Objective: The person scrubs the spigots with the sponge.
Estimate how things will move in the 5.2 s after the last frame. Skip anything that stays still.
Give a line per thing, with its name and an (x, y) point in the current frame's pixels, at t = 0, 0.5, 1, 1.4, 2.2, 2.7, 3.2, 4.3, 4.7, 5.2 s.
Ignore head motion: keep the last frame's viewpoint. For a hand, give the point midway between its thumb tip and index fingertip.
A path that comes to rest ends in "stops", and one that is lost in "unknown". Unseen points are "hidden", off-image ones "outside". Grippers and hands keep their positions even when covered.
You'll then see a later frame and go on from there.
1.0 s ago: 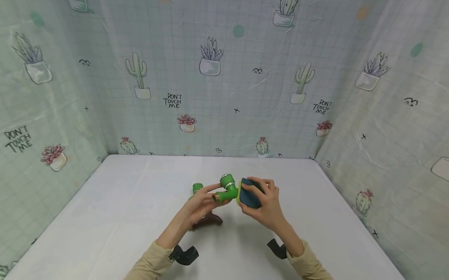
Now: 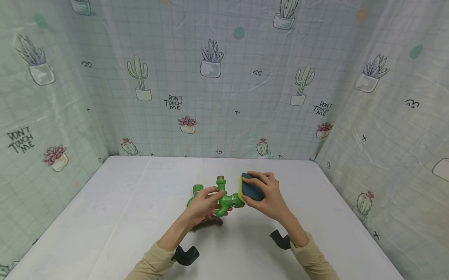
blue and yellow sponge: (252, 187) (248, 198) (254, 202) (243, 192) (254, 206) (256, 193) (247, 200) (239, 203) (249, 197) (241, 201)
left hand: (224, 192) (221, 190) (217, 191) (224, 197) (214, 191) (227, 209) (227, 204) (223, 199) (219, 196) (215, 192)
right hand: (242, 189) (236, 204) (243, 208) (232, 194) (244, 211) (246, 197) (236, 203) (226, 207) (238, 201) (230, 208)

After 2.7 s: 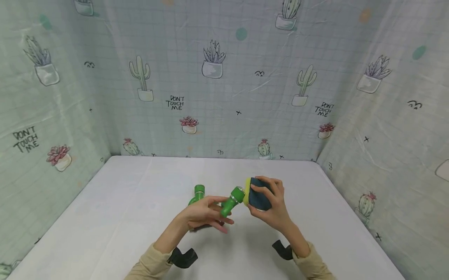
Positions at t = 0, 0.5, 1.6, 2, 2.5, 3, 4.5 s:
blue and yellow sponge: (258, 194) (249, 200) (241, 203) (251, 198) (243, 202) (256, 199) (254, 199)
left hand: (228, 209) (229, 204) (225, 199) (221, 196) (217, 192) (215, 192) (219, 193)
right hand: (248, 197) (238, 204) (228, 207) (240, 201) (232, 208) (242, 204) (243, 203)

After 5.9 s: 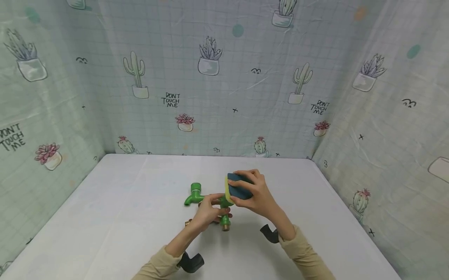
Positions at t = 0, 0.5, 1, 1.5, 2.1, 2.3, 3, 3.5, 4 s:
green spigot: (224, 206) (225, 206) (217, 193) (218, 192) (239, 195) (241, 197) (238, 200) stops
blue and yellow sponge: (239, 187) (245, 183) (258, 185) (274, 195) (285, 198) (285, 199) (282, 200) (273, 199) (261, 204)
left hand: (228, 202) (228, 202) (218, 191) (218, 184) (235, 187) (237, 188) (232, 185) (221, 178) (196, 192)
right hand: (229, 190) (234, 186) (247, 189) (263, 196) (275, 201) (275, 202) (272, 202) (263, 203) (252, 207)

